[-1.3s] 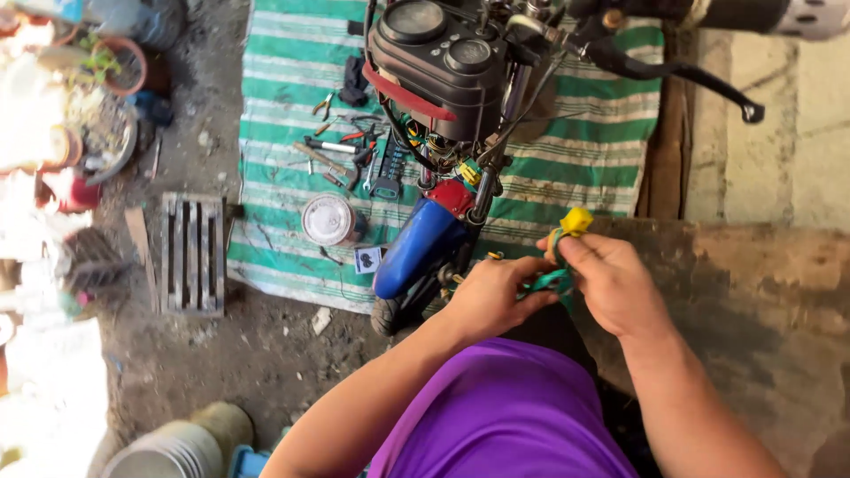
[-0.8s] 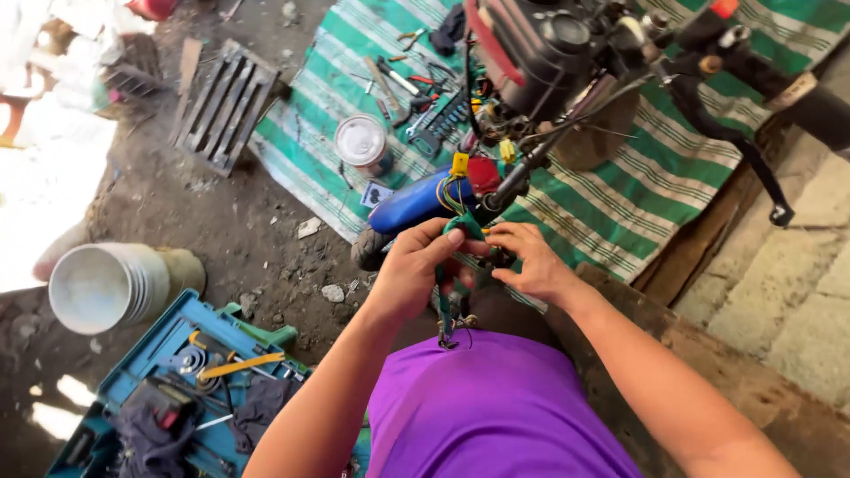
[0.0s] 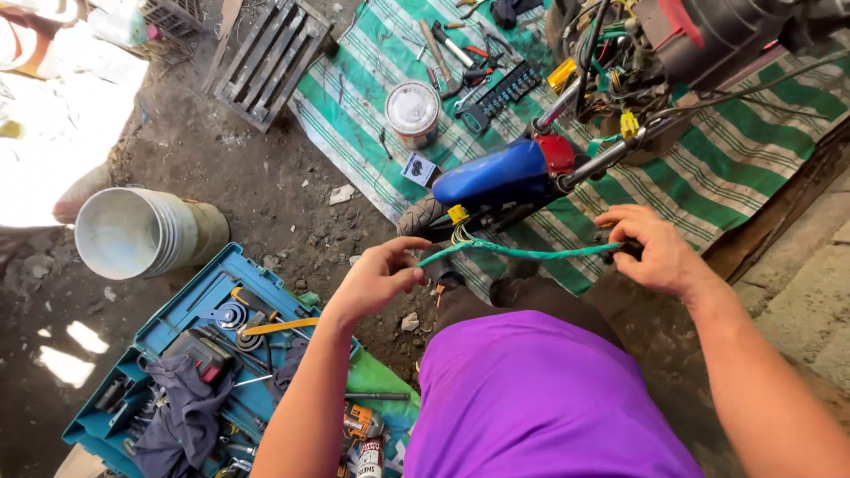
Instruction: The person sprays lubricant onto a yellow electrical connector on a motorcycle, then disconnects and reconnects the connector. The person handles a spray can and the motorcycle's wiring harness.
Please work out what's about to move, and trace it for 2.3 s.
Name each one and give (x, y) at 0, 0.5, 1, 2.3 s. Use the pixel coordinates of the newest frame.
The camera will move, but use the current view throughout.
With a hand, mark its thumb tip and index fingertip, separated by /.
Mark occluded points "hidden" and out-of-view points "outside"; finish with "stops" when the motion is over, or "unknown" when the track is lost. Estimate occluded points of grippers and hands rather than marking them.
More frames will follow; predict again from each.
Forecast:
green wiring harness with yellow connector: (518, 252) (476, 269) (458, 268) (349, 234)
left hand: (418, 273)/(434, 249) (408, 284)/(397, 252) (397, 282)/(393, 236) (333, 240)/(328, 231)
right hand: (621, 258)/(617, 254) (547, 262)/(546, 257) (526, 252)/(522, 246) (478, 243)/(473, 231)

